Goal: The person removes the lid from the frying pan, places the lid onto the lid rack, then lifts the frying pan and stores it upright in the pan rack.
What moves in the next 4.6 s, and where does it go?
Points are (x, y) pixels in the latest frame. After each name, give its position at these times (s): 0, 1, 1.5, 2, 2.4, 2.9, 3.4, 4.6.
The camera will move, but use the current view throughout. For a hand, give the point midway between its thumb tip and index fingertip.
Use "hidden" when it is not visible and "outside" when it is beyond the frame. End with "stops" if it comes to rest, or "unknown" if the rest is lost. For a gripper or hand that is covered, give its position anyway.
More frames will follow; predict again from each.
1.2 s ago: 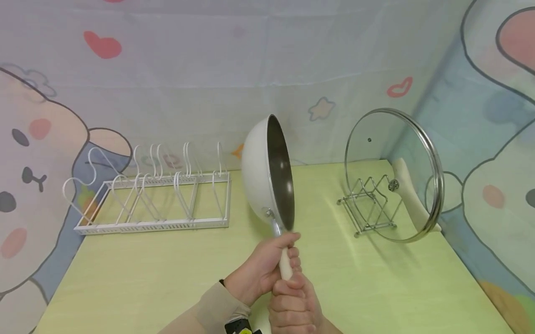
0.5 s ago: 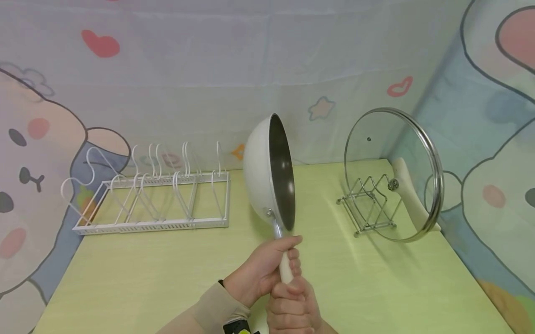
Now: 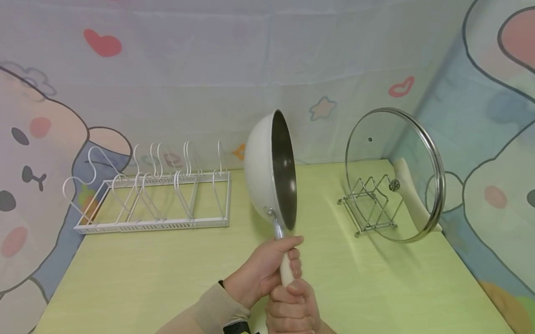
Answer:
white frying pan: (271, 174) (270, 167) (266, 168) (269, 169) (268, 170) (268, 168) (266, 165) (263, 156)

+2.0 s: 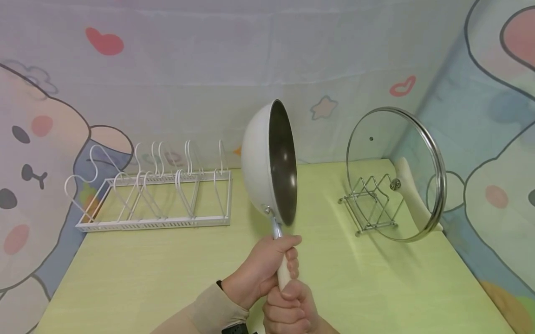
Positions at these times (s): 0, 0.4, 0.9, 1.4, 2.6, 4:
white frying pan: (270, 168) (269, 169) (268, 167) (267, 164) (264, 155) (244, 138)
left hand: (293, 235) (292, 236) (292, 233) (291, 232) (290, 229) (270, 222)
right hand: (288, 292) (287, 292) (287, 291) (286, 290) (287, 285) (265, 284)

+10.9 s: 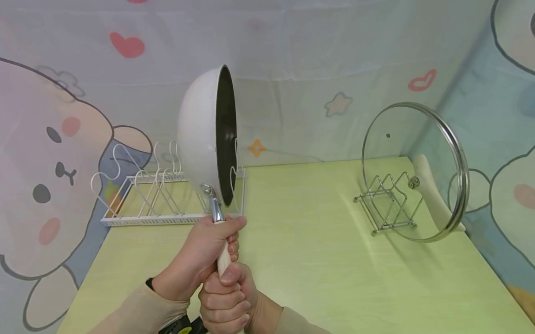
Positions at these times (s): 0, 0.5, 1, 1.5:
white frying pan: (208, 142) (214, 149) (218, 155) (221, 161)

